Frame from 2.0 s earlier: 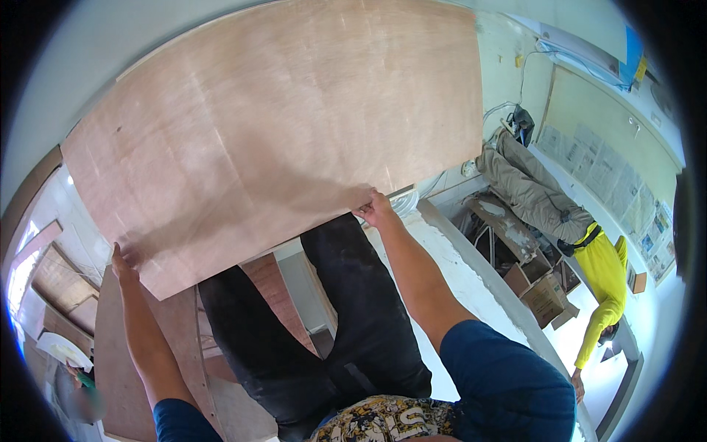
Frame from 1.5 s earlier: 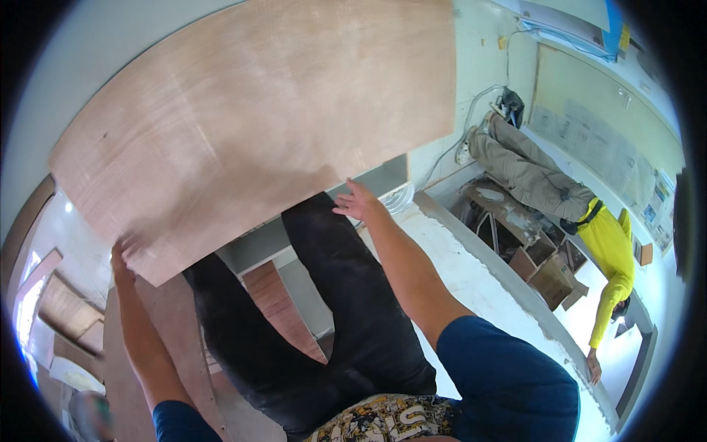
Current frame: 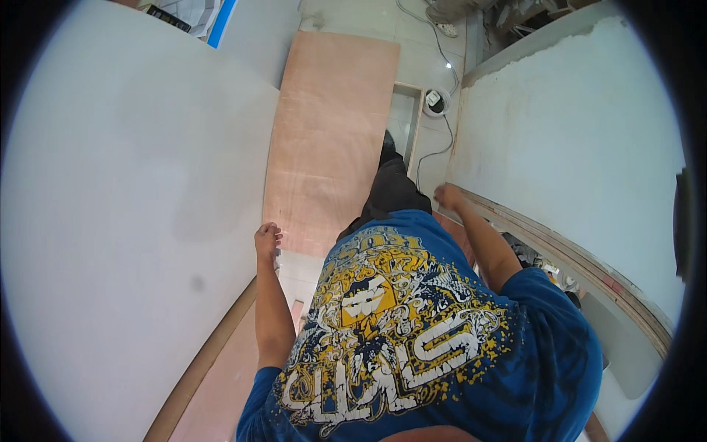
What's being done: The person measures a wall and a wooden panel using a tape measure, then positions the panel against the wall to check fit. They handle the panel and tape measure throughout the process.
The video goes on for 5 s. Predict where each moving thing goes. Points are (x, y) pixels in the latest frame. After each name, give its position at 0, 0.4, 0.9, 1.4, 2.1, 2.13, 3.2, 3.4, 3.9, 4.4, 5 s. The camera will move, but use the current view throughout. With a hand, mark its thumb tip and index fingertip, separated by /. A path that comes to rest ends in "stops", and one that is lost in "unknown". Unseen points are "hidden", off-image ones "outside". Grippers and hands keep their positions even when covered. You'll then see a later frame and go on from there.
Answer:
left hand: (275, 226)/(277, 226) (296, 197)/(294, 195) (163, 58)/(140, 54) (143, 56)/(119, 62) (159, 32)/(142, 42) (165, 27)/(148, 36) outside/(346, 1) (385, 31)/(388, 35) (423, 8)/(427, 13) (454, 25)/(459, 25) outside
right hand: (434, 196)/(437, 193) (526, 71)/(528, 66) (509, 76)/(508, 71) (478, 180)/(476, 180) (476, 146)/(474, 150) (476, 143)/(474, 147) outside outside outside outside outside

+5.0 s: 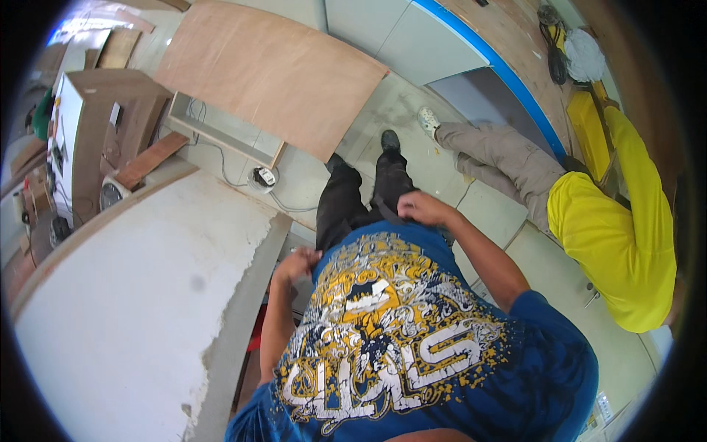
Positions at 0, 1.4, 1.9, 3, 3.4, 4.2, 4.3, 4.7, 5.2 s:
large plywood panel: (271, 75) (294, 78) (296, 77) (298, 76) (297, 76) (287, 72) (288, 74) (289, 82) (279, 84)
left hand: (324, 253)/(316, 265) (331, 148)/(335, 145) (332, 148)/(337, 145) (323, 158)/(330, 158) (325, 159)/(329, 158) (330, 158)/(333, 163) (329, 158)/(330, 166) (305, 149)/(295, 158) (293, 155)/(295, 158)
right hand: (404, 215)/(405, 213) (383, 72)/(386, 74) (387, 72)/(390, 73) (379, 79)/(384, 75) (380, 79)/(384, 76) (385, 74)/(387, 74) stops

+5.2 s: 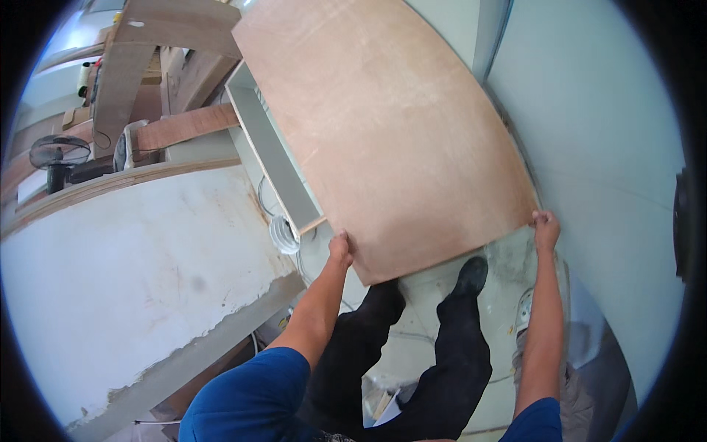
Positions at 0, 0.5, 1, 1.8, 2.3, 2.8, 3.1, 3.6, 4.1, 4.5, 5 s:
large plywood panel: (365, 127) (367, 117) (370, 119) (372, 120) (373, 117) (370, 117) (378, 116) (368, 115) (367, 96) stops
left hand: (342, 228)/(346, 229) (349, 233)/(353, 238) (349, 239)/(349, 241) (345, 235)/(347, 236) (345, 236)/(347, 239) (342, 235)/(343, 237) (345, 233)/(347, 236) (324, 271)/(322, 268) (388, 267)/(375, 239) (381, 264)/(379, 245) (391, 266)/(390, 258)
right hand: (536, 211)/(538, 216) (537, 212)/(539, 217) (536, 214)/(538, 217) (535, 214)/(536, 217) (535, 215)/(536, 218) (534, 214)/(535, 216) (535, 216)/(536, 221) (532, 216)/(531, 218) (518, 217)/(526, 215) stops

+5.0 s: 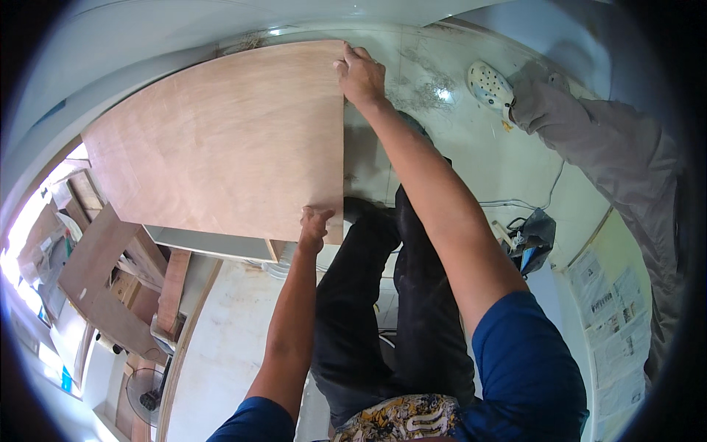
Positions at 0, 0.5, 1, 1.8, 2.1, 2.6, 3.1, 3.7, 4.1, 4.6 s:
large plywood panel: (204, 144) (199, 167) (200, 115) stops
left hand: (331, 214)/(329, 206) (335, 237)/(332, 233) (323, 365)/(326, 355) (351, 377)/(356, 371) (312, 389)/(316, 383) (256, 367)/(260, 362) (227, 360)/(231, 356) (188, 352)/(192, 348) (151, 354)/(154, 348) (157, 320)/(167, 312)
right hand: (340, 61)/(348, 43) (450, 178)/(456, 145) (501, 296)/(502, 279) (512, 252)/(513, 227) (409, 309)/(411, 279) (182, 419)/(173, 399) (311, 360)/(316, 344) (158, 296)/(161, 285) (101, 271)/(103, 260) (127, 304)/(132, 290)

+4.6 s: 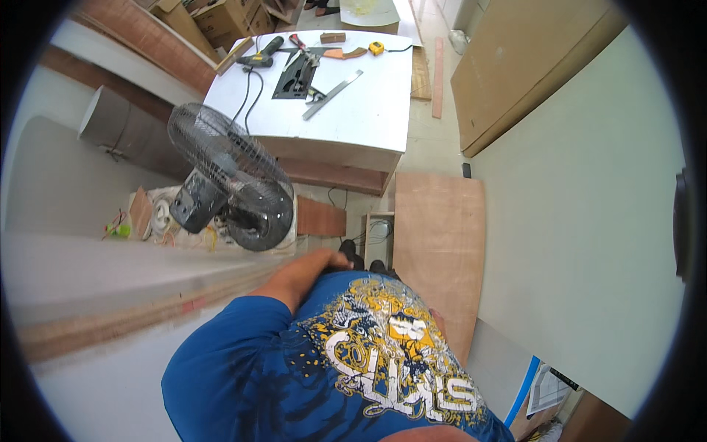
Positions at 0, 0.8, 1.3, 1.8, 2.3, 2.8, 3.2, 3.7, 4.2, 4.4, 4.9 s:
left hand: (359, 263)/(351, 260) (360, 234)/(358, 234) (434, 178)/(429, 174) (467, 167)/(466, 162) (463, 126)/(460, 126) (447, 108)/(444, 108) (447, 113)/(443, 115) (477, 104)/(473, 104) (499, 104)/(497, 104) (495, 95)/(494, 96) (492, 90)/(490, 90)
right hand: (429, 312)/(428, 311) (587, 278)/(597, 271) unknown

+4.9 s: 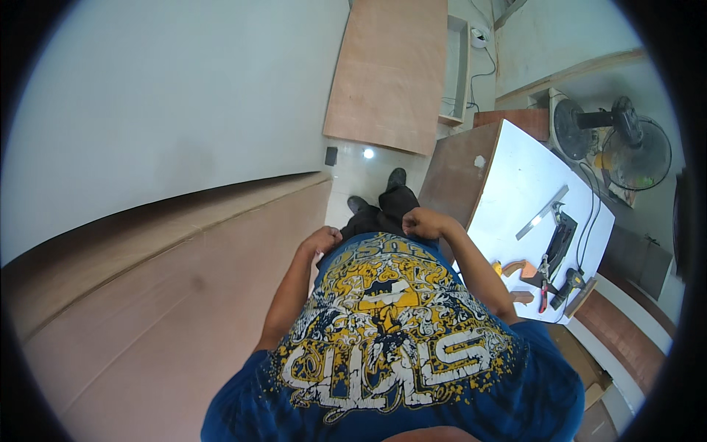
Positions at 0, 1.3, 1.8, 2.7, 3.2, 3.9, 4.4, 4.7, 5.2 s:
large plywood panel: (392, 57) (392, 57) (392, 57) (398, 80) (364, 94) (380, 80) (372, 77) stops
white-lined wooden box frame: (455, 71) (455, 71) (424, 81) (448, 82) (444, 80) (443, 74) stops
left hand: (337, 243)/(339, 243) (368, 147)/(367, 151) (342, 87)/(336, 86) (338, 86)/(337, 91) (340, 95)/(341, 95) stops
right hand: (407, 233)/(409, 233) (456, 125)/(457, 124) (455, 120)/(457, 119) (459, 122)/(459, 123) (458, 120)/(462, 119) (443, 105)/(447, 95) (411, 104)/(411, 90) stops

